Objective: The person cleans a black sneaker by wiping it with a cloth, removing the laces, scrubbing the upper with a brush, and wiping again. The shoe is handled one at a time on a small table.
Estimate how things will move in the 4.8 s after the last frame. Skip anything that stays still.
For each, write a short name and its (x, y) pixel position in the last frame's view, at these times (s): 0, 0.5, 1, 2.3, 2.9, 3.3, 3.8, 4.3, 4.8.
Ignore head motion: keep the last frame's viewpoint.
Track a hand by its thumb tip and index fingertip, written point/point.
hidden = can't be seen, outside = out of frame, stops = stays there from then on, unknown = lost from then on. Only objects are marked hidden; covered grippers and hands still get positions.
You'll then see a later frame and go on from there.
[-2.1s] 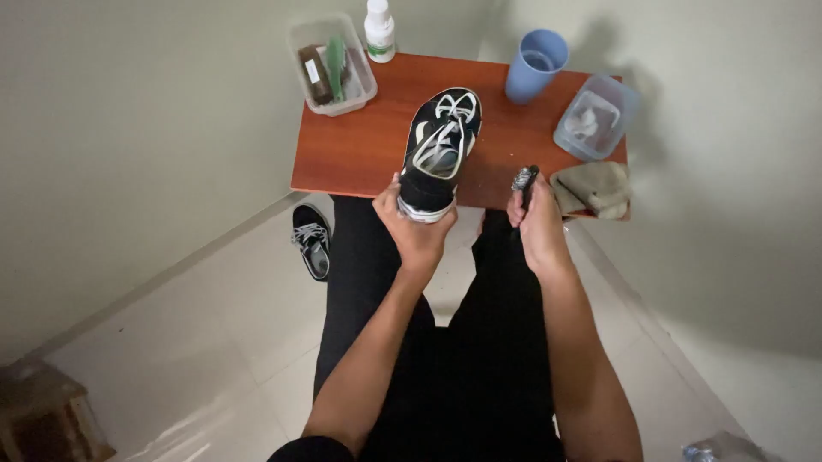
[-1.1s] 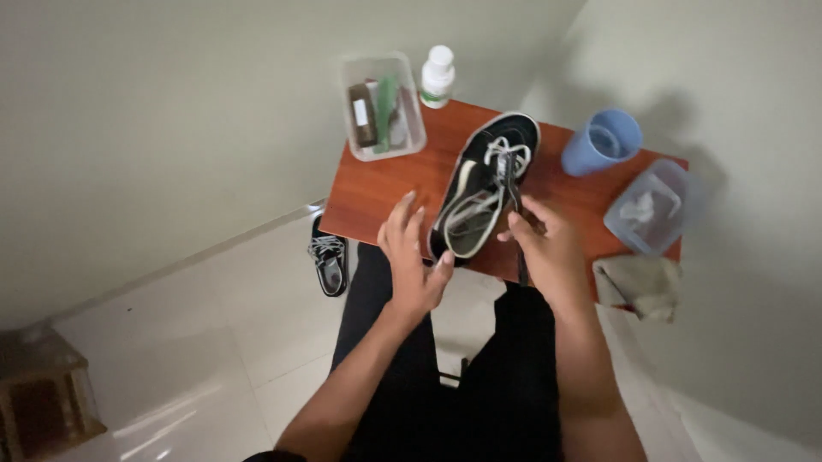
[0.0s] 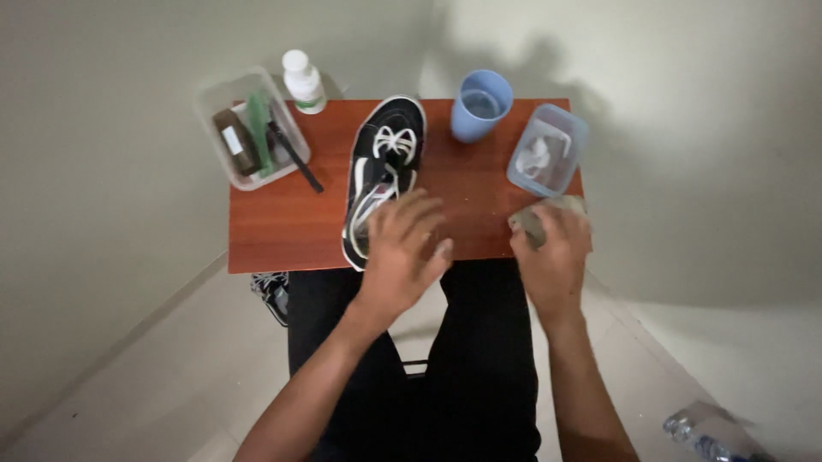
black sneaker with white sole: (383, 173) (383, 173) (383, 173) (392, 179) (384, 208) (381, 199) (401, 189) (417, 201) (438, 212)
beige cloth: (546, 218) (546, 249) (481, 289) (476, 281) (454, 215) (435, 244) (447, 274) (503, 265) (531, 187)
left hand: (452, 241)/(445, 216) (515, 277)/(512, 233) (472, 314)/(458, 282) (372, 281)/(376, 260) (363, 264)/(357, 258) (377, 256)/(373, 254) (421, 238)/(414, 240) (417, 230)/(414, 219) (442, 205)/(440, 200)
right hand: (520, 222)/(533, 206) (539, 253)/(545, 239) (479, 301)/(479, 273) (479, 292)/(494, 257) (463, 225)/(461, 187) (454, 253)/(437, 216) (459, 296)/(450, 270) (518, 281)/(547, 247) (555, 170)/(582, 148)

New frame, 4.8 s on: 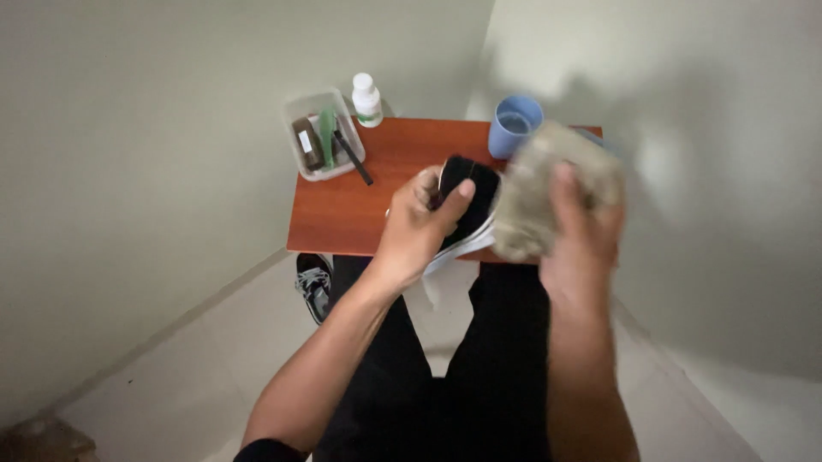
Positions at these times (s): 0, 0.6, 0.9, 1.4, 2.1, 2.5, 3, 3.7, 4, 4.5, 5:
black sneaker with white sole: (467, 212) (462, 187) (452, 171) (427, 198) (424, 185) (444, 191) (436, 184) (414, 175) (432, 177) (412, 184) (393, 178)
beige cloth: (550, 190) (488, 237) (550, 219) (469, 165) (488, 158) (496, 186) (549, 211) (479, 185) (491, 187) (508, 202) (504, 221)
left hand: (465, 184)/(465, 185) (451, 158)/(453, 164) (426, 129)/(429, 137) (417, 147)/(424, 149) (399, 149)/(394, 163) (422, 161)/(416, 177) (413, 146)/(406, 158) (393, 193)/(380, 140) (465, 219)/(384, 175) (437, 217)/(366, 166) (409, 207)/(343, 153)
right hand: (556, 154)/(588, 147) (485, 228)/(519, 218) (566, 197)/(580, 189) (461, 178)/(492, 150) (501, 184)/(517, 129) (509, 210)/(510, 157) (567, 203)/(590, 168) (487, 182)/(488, 183) (494, 186)/(500, 198) (517, 205)/(520, 190) (505, 213)/(534, 194)

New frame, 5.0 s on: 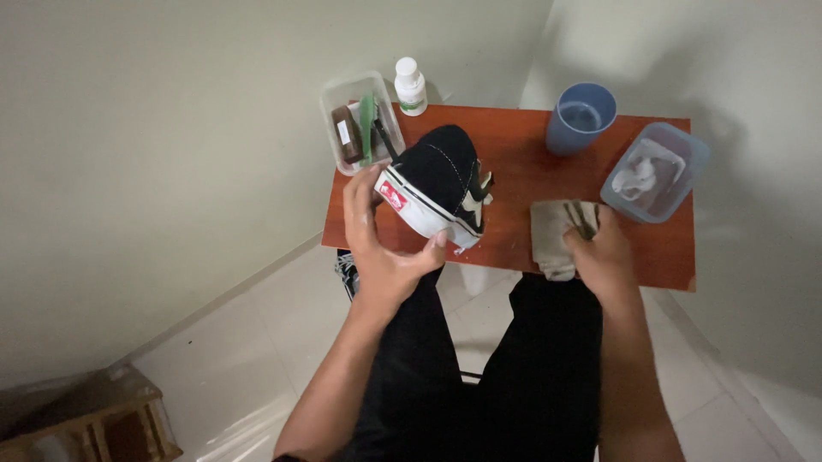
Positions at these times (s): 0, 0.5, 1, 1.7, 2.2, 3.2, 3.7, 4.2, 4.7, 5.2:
black sneaker with white sole: (435, 187) (453, 189) (520, 222) (552, 199) (492, 166) (497, 193) (512, 212) (515, 210) (518, 219) (471, 192)
beige cloth: (561, 235) (543, 265) stops
left hand: (451, 230)/(378, 166) (465, 225)/(408, 170) (535, 361)/(528, 342) (503, 210)/(500, 177) (497, 210)/(437, 159) (411, 217)/(385, 156) (421, 186)/(401, 156) (551, 323)/(516, 225) (480, 269)/(479, 245) (474, 237)/(463, 223)
right hand: (563, 226)/(601, 203) (495, 193)/(502, 151) (592, 178)/(601, 173) (768, 202)/(719, 172) (656, 220)/(632, 152) (619, 248)/(593, 179) (611, 261)/(607, 206) (609, 255)/(577, 226) (523, 276)/(598, 263) (469, 249)/(521, 238)

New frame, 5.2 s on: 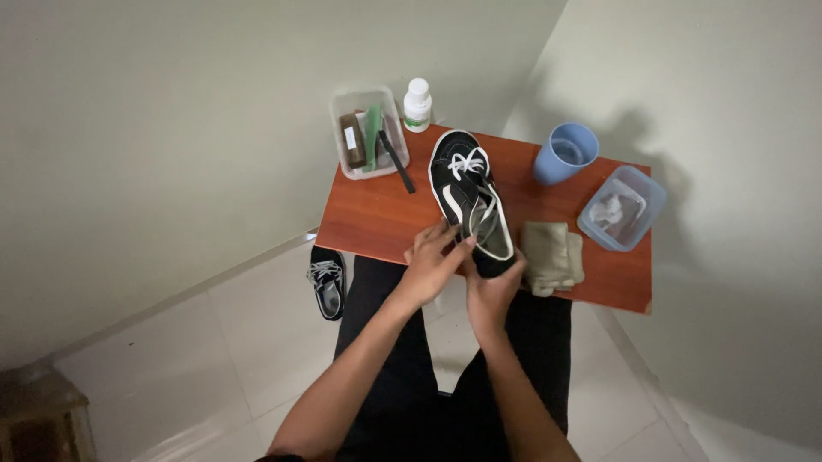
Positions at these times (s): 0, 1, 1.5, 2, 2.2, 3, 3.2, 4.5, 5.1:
black sneaker with white sole: (470, 200) (463, 196) (477, 206) (476, 199) (473, 198) (483, 210) (485, 214) (476, 204) (476, 204)
white shoelace: (467, 166) (467, 166) (467, 166) (467, 166) (454, 215) (527, 144) (539, 121) outside (530, 36)
left hand: (477, 239)/(460, 228) (444, 227)/(438, 208) (442, 228)/(444, 211) (456, 245)/(441, 222) (449, 250)/(438, 230) (475, 217)/(471, 199) (498, 187)/(482, 153) (534, 106)/(531, 123) (484, 99)/(479, 112)
right hand: (461, 254)/(509, 248) (483, 201)/(484, 192) (503, 158)/(505, 160) (486, 231)/(477, 212) (479, 243)/(465, 223) (549, 137)/(542, 129) (549, 130)/(539, 119) (518, 155)/(514, 157) (534, 134)/(529, 134)

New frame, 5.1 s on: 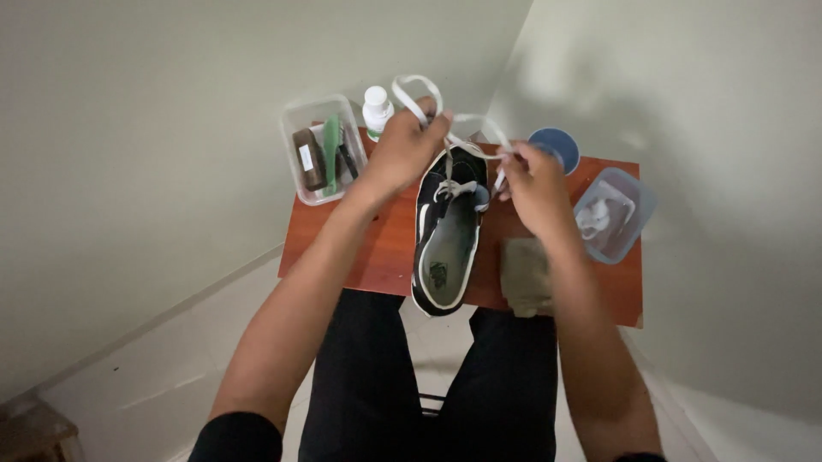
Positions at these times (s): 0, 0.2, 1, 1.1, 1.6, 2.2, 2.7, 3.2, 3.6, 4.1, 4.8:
black sneaker with white sole: (451, 228) (451, 228) (451, 228) (451, 228) (444, 240) (447, 234) (447, 244) (440, 246) (444, 242) (448, 239) (458, 252)
white shoelace: (452, 126) (445, 133) (461, 128) (463, 155) (443, 313) (467, 267) (484, 308) (422, 263) (420, 253) (433, 261) (452, 273)
left hand: (446, 121)/(442, 135) (469, 147)/(457, 146) (456, 98)/(449, 105) (451, 109)/(449, 119) (473, 217)/(466, 195) (449, 214)/(452, 192) (447, 192)/(446, 188) (454, 194)/(452, 191) (455, 197)/(452, 196) (457, 203)/(450, 199) (457, 205)/(457, 202)
right hand: (506, 155)/(502, 153) (483, 140)/(477, 127) (481, 127)/(483, 157) (494, 138)/(516, 178) (472, 272)/(453, 302) (479, 234)/(476, 256) (491, 268)/(492, 298) (440, 245)/(443, 258) (400, 257)/(432, 247) (424, 243)/(444, 252) (449, 306)/(455, 296)

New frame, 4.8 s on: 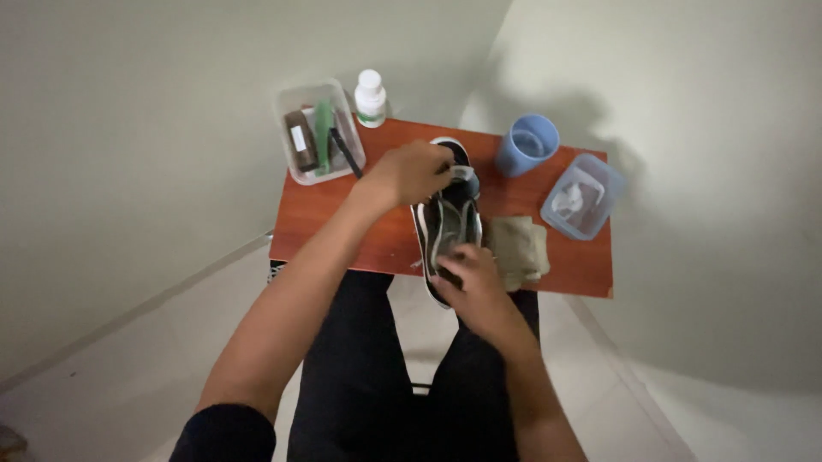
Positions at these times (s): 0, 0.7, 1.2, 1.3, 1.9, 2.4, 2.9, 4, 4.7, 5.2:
green scrub brush: (324, 135) (324, 135) (324, 135) (324, 135) (324, 135) (307, 120) (325, 117) (442, 133) (608, 194) (602, 219)
white shoelace: (443, 239) (438, 246) (436, 229) (439, 222) (457, 182) stops
left hand: (447, 175)/(445, 175) (450, 185)/(444, 181) (447, 181)/(446, 183) (443, 183)/(444, 187) (394, 224)/(389, 204) (280, 173)/(273, 164) (293, 179)/(281, 165) (411, 177)/(406, 145) (551, 219)/(557, 213) (556, 222)/(566, 209)
right hand: (441, 271)/(446, 261) (443, 269)/(441, 268) (440, 254)/(435, 256) (433, 242)/(431, 228) (415, 221)/(410, 206) (309, 152)/(312, 132) (341, 129)/(338, 125) (464, 155)/(438, 152) (627, 210)/(621, 216) (642, 234)/(624, 235)

